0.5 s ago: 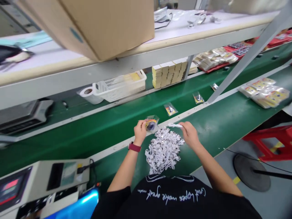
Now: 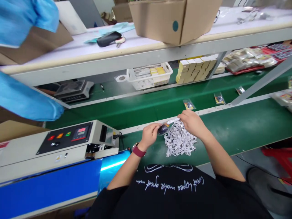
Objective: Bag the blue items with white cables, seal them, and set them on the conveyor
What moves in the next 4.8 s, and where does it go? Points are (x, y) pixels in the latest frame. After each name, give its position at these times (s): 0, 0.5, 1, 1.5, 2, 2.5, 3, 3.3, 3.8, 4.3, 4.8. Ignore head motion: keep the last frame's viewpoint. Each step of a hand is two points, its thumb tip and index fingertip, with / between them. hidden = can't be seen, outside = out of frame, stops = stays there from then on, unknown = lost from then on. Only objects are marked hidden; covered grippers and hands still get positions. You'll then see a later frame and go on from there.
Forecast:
clear bag with blue item and yellow card: (163, 129) (146, 153) (129, 166) (112, 184) (94, 192) (74, 187) (41, 198) (9, 205) (9, 205) hidden hidden
clear bag with blue item and yellow card: (189, 105) (189, 105) (189, 105) (189, 105) (189, 105) (189, 105) (189, 105) (189, 105) (189, 105) (189, 105) (166, 110)
coiled white cable: (173, 121) (142, 147) (123, 166) (110, 185) (102, 186) (87, 179) (62, 186) (35, 196) hidden hidden hidden
left hand: (158, 126)/(162, 125) (141, 142)/(142, 146) (124, 155)/(127, 158) (108, 177)/(113, 174) (97, 176)/(97, 185) (88, 168)/(87, 171) (47, 191)/(51, 194) outside (133, 155)/(132, 158) (169, 108)/(167, 109) (166, 108)/(165, 109)
right hand: (182, 118)/(177, 119) (150, 140)/(147, 142) (136, 161)/(135, 156) (125, 170)/(129, 171) (119, 168)/(121, 172) (102, 166)/(104, 170) (73, 181)/(75, 180) (73, 195)/(76, 193) (172, 166)/(171, 165) (167, 148)/(167, 143) (164, 149)/(165, 150)

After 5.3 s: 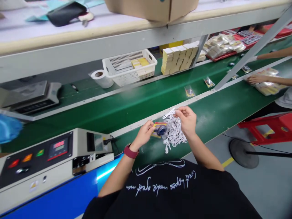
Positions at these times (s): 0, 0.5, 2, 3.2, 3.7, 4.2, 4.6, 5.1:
clear bag with blue item and yellow card: (160, 130) (152, 149) (91, 205) outside hidden hidden hidden hidden
clear bag with blue item and yellow card: (189, 91) (189, 91) (189, 91) (189, 91) (189, 91) (189, 91) (179, 95) (163, 123)
coiled white cable: (169, 114) (150, 143) (87, 209) outside hidden hidden hidden hidden
coiled white cable: hidden hidden hidden hidden (165, 147) (198, 147) (202, 106) (165, 117)
left hand: (156, 127)/(153, 129) (148, 143)/(146, 145) (89, 192)/(91, 200) unknown
right hand: (177, 111)/(178, 111) (157, 131)/(160, 134) (110, 176)/(115, 180) (108, 193)/(112, 193) (164, 152)/(167, 151) (203, 149)/(200, 146) (207, 107)/(206, 106) (170, 114)/(167, 112)

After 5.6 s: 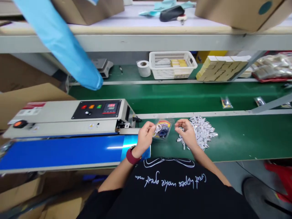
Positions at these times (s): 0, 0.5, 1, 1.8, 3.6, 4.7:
clear bag with blue item and yellow card: (162, 129) (137, 148) (127, 147) (123, 150) hidden (121, 154)
coiled white cable: (158, 128) (132, 149) (122, 147) (118, 151) hidden hidden
left hand: (156, 126)/(155, 130) (128, 145)/(129, 149) (120, 145)/(120, 147) (117, 142)/(116, 148) unknown
right hand: (175, 127)/(175, 123) (145, 141)/(147, 145) (133, 141)/(137, 144) (132, 143)/(133, 147) (102, 167)/(105, 165) (124, 152)/(127, 145)

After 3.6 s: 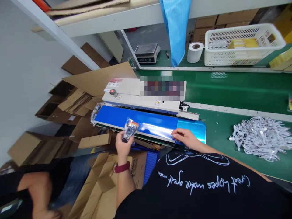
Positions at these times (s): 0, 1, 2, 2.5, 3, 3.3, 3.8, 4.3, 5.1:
clear bag with blue item and yellow card: hidden (192, 130) (209, 128) hidden hidden hidden (209, 133) stops
clear bag with blue item and yellow card: outside outside outside outside outside outside outside outside (239, 133)
coiled white cable: hidden hidden (244, 135) outside outside outside outside outside (235, 132)
right hand: (173, 136)/(171, 135) (203, 128)/(201, 123) (233, 136)/(233, 136) unknown

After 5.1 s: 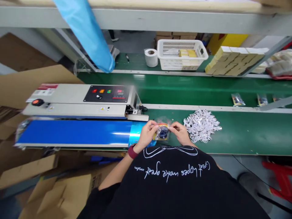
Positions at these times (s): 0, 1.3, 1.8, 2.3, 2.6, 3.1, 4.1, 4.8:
clear bag with blue item and yellow card: (164, 132) (164, 132) (164, 132) (164, 132) (165, 130) (177, 114) (171, 117) (150, 127)
clear bag with blue item and yellow card: (162, 131) (108, 130) (79, 129) hidden hidden hidden hidden hidden
coiled white cable: (159, 131) (105, 130) (80, 128) hidden hidden hidden hidden hidden
left hand: (159, 126)/(157, 126) (102, 123)/(101, 126) (103, 130)/(104, 130) (176, 122)/(174, 124) (165, 124)/(166, 123) (178, 112)/(177, 111) (171, 109)/(174, 108) (145, 120)/(147, 123)
right hand: (169, 128)/(171, 130) (118, 126)/(119, 125) (138, 145)/(137, 146) (180, 130)/(178, 128) (170, 129)/(170, 131) (182, 111)/(181, 113) (177, 120)/(175, 113) (162, 122)/(162, 124)

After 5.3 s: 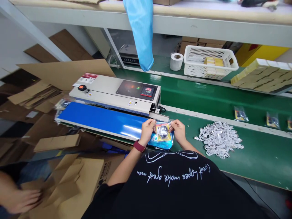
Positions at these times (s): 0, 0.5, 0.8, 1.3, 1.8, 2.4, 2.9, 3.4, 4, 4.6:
clear bag with blue item and yellow card: (163, 132) (152, 126) (139, 122) (119, 115) hidden hidden hidden hidden hidden hidden
clear bag with blue item and yellow card: (240, 114) (240, 114) (240, 114) (240, 114) (240, 114) (228, 108) (235, 120) (211, 133) (169, 131) (156, 133)
coiled white cable: hidden hidden hidden hidden hidden (246, 158) (279, 115) (222, 126) (165, 135) (150, 132)
left hand: (156, 120)/(156, 124) (151, 127)/(152, 127) (137, 123)/(139, 123) unknown
right hand: (171, 122)/(172, 125) (161, 120)/(163, 123) (154, 124)/(154, 126) (168, 131)/(166, 132) (197, 136)/(195, 135) (247, 156)/(245, 153) outside/(286, 115) (229, 127)/(222, 127) (178, 132)/(178, 130) (164, 131)/(163, 131)

